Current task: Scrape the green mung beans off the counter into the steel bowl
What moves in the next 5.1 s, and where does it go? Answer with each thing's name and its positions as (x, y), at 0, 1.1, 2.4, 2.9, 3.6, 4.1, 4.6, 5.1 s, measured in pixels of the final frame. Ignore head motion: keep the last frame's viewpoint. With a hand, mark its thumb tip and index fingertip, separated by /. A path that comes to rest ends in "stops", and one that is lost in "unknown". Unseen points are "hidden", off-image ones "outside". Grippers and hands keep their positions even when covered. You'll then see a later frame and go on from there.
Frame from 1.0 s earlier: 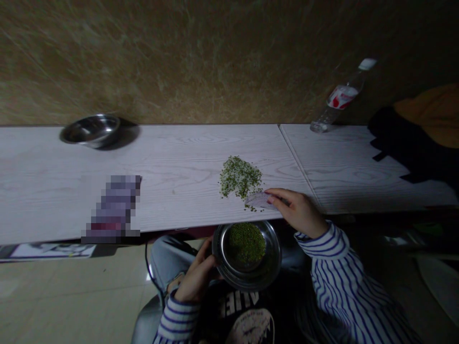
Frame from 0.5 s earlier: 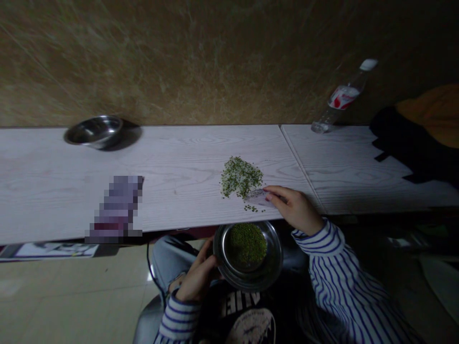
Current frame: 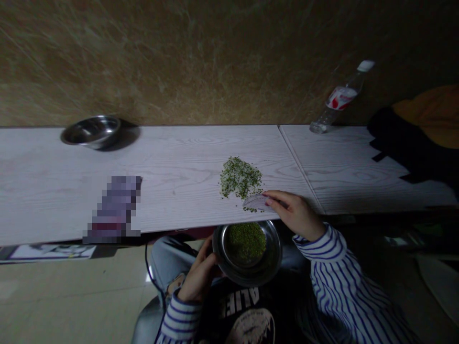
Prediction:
steel bowl of mung beans: (247, 252) (242, 250) (241, 262) (240, 260) (234, 250) stops
clear plastic scraper: (255, 202) (251, 202) (264, 208) (268, 204) (274, 198) (275, 195) (268, 179) (243, 168)
left hand: (223, 255)/(222, 234) (219, 252)/(216, 232) (214, 270)/(213, 246) (212, 264)/(210, 244) (208, 256)/(207, 237) (209, 251)/(209, 232) stops
right hand: (269, 199)/(261, 194) (261, 201)/(254, 193) (277, 208)/(269, 200) (278, 204)/(273, 196) (277, 199)/(275, 189) (279, 196)/(276, 188) (275, 180)/(271, 173) (251, 169)/(244, 163)

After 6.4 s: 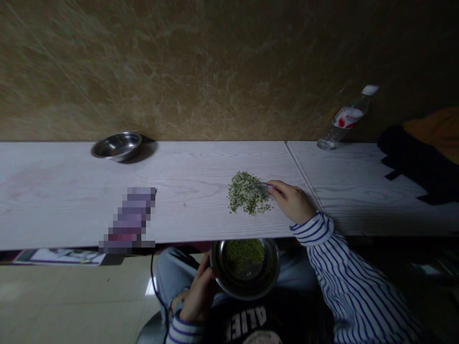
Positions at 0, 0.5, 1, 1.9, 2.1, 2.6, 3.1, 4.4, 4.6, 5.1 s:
clear plastic scraper: (263, 187) (257, 203) (259, 201) (264, 214) (261, 215) (261, 222) (261, 219) (260, 226) (257, 225) (254, 224)
right hand: (271, 189)/(264, 184) (268, 204)/(260, 198) (272, 203)/(264, 197) (274, 214)/(266, 207) (272, 216)/(264, 209) (272, 223)/(264, 216) (271, 220)/(262, 214) (271, 226)/(263, 221) (270, 225)/(262, 219) (266, 224)/(259, 217)

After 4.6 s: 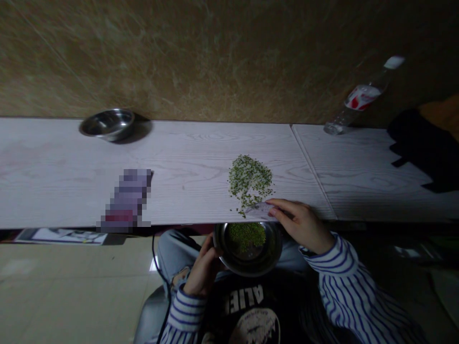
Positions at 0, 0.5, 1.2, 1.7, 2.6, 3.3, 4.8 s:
steel bowl of mung beans: (247, 247) (247, 248) (244, 247) (242, 248) (236, 250) (179, 252) hidden
clear plastic scraper: (258, 209) (256, 208) (257, 199) (245, 205) (244, 211) (179, 217) (212, 182)
left hand: (222, 250)/(222, 232) (220, 250)/(221, 232) (219, 249)/(220, 231) (215, 251)/(216, 231) (207, 254)/(209, 232) (151, 274)/(153, 255) unknown
right hand: (272, 209)/(264, 204) (268, 208)/(261, 201) (268, 199)/(261, 193) (256, 201)/(247, 196) (256, 209)/(246, 203) (183, 209)/(165, 196) (221, 183)/(216, 173)

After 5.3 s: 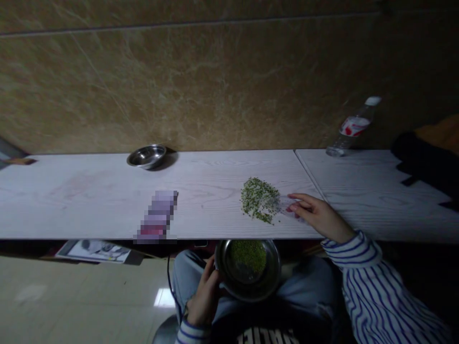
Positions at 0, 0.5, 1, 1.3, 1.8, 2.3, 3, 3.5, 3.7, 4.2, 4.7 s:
steel bowl of mung beans: (248, 269) (257, 265) (257, 264) (257, 264) (257, 262) (258, 262) stops
clear plastic scraper: (283, 204) (277, 221) (264, 178) (260, 185) (260, 201) (264, 213) (275, 222) (273, 224) (265, 223) (269, 223) (264, 215)
left hand: (221, 263)/(220, 252) (232, 260)/(230, 246) (231, 259)/(231, 246) (232, 257)/(232, 246) (233, 258)/(231, 246) (236, 259)/(233, 244) (237, 261)/(235, 247) stops
right hand: (290, 206)/(284, 199) (287, 220)/(279, 216) (272, 177)/(267, 177) (269, 185)/(263, 185) (271, 201)/(265, 200) (276, 213)/(269, 214) (286, 222)/(279, 221) (286, 224)/(279, 221) (279, 222)/(272, 221) (281, 220)/(274, 220) (275, 214)/(269, 213)

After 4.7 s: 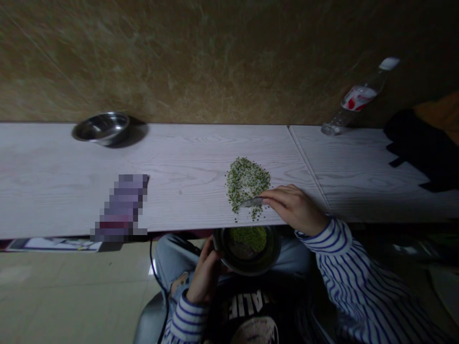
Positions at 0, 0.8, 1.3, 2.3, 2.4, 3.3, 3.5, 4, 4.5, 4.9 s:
clear plastic scraper: (252, 202) (257, 212) (267, 209) (272, 215) (271, 215) (267, 215) (266, 215) (265, 218) (263, 219) (253, 216)
right hand: (265, 201)/(257, 199) (271, 207)/(262, 206) (281, 212)/(272, 209) (287, 218)/(281, 214) (286, 219)/(280, 215) (282, 217)/(275, 213) (280, 217)/(273, 213) (280, 220)/(272, 217) (277, 221)/(269, 218) (268, 216)/(260, 212)

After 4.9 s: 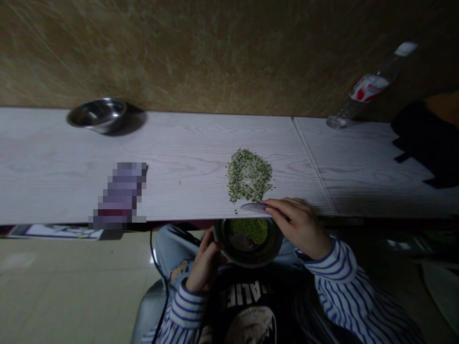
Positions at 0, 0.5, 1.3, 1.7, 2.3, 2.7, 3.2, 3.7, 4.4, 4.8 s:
clear plastic scraper: (254, 207) (245, 209) (233, 199) (248, 181) (259, 176) (250, 188) (245, 192) (259, 201) (272, 203) (271, 205)
right hand: (269, 208)/(261, 204) (260, 209)/(252, 206) (243, 202)/(237, 197) (259, 183)/(253, 178) (271, 180)/(265, 175) (265, 192)/(257, 189) (260, 196)/(250, 195) (277, 205)/(267, 203) (287, 208)/(278, 205) (288, 210)/(279, 207)

